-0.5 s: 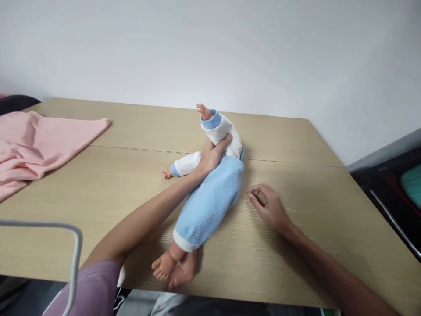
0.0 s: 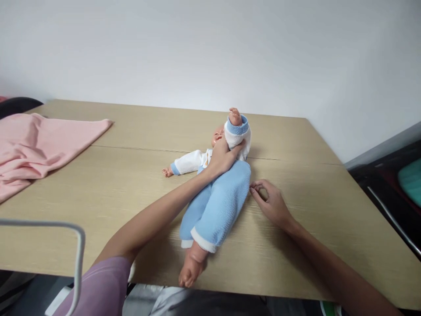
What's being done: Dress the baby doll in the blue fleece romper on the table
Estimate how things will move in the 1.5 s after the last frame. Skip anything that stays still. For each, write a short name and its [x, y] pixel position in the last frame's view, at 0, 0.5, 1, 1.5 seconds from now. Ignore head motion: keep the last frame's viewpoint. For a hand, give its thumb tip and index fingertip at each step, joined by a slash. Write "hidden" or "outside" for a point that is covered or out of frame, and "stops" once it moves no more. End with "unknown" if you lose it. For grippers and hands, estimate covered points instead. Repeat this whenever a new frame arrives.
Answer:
left hand: [244, 142]/[241, 134] [257, 161]/[255, 148] [210, 147]/[205, 145] [218, 163]/[218, 158]
right hand: [252, 189]/[252, 190] [281, 170]/[265, 175] [275, 177]/[268, 169] [243, 182]/[249, 170]

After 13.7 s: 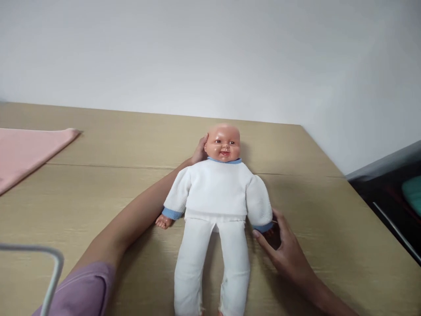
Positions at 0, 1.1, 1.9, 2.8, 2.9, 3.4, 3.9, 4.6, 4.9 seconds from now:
baby doll in white top: [218, 209] [216, 200] stops
right hand: [256, 230]/[263, 210] [265, 228]/[267, 209] [264, 225]/[264, 210] [262, 226]/[265, 210] [261, 227]/[266, 209] [261, 227]/[267, 209] [262, 225]/[266, 209] [263, 226]/[270, 220] [262, 226]/[263, 229]

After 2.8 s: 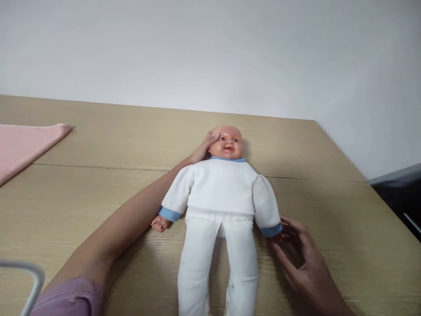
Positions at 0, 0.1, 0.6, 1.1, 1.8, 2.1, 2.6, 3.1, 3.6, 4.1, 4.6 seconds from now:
left hand: [218, 133]/[222, 130] [218, 133]/[222, 130] [219, 132]/[225, 131] [219, 132]/[227, 130] [219, 132]/[228, 132] [218, 132]/[227, 132] [219, 132]/[230, 134] [218, 132]/[227, 133] [217, 132]/[225, 131] [218, 133]/[224, 131] [219, 132]/[227, 134]
right hand: [274, 242]/[278, 221] [273, 243]/[279, 220] [274, 242]/[279, 220] [274, 240]/[279, 220] [275, 242]/[284, 235] [274, 242]/[275, 244] [273, 241]/[275, 242] [272, 240]/[277, 244] [272, 240]/[275, 242] stops

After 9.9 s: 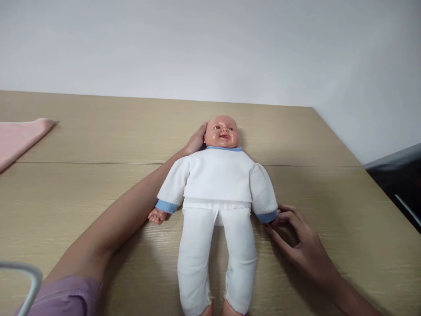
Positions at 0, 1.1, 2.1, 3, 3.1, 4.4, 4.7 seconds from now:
left hand: [206, 120]/[217, 125] [209, 119]/[225, 126] [208, 121]/[219, 124] [176, 144]/[181, 150] [173, 147]/[178, 153] outside outside
right hand: [270, 227]/[272, 227] [269, 226]/[272, 227] [269, 227]/[272, 227] [270, 226]/[274, 225] [269, 226]/[275, 223] [284, 291]/[276, 292] outside

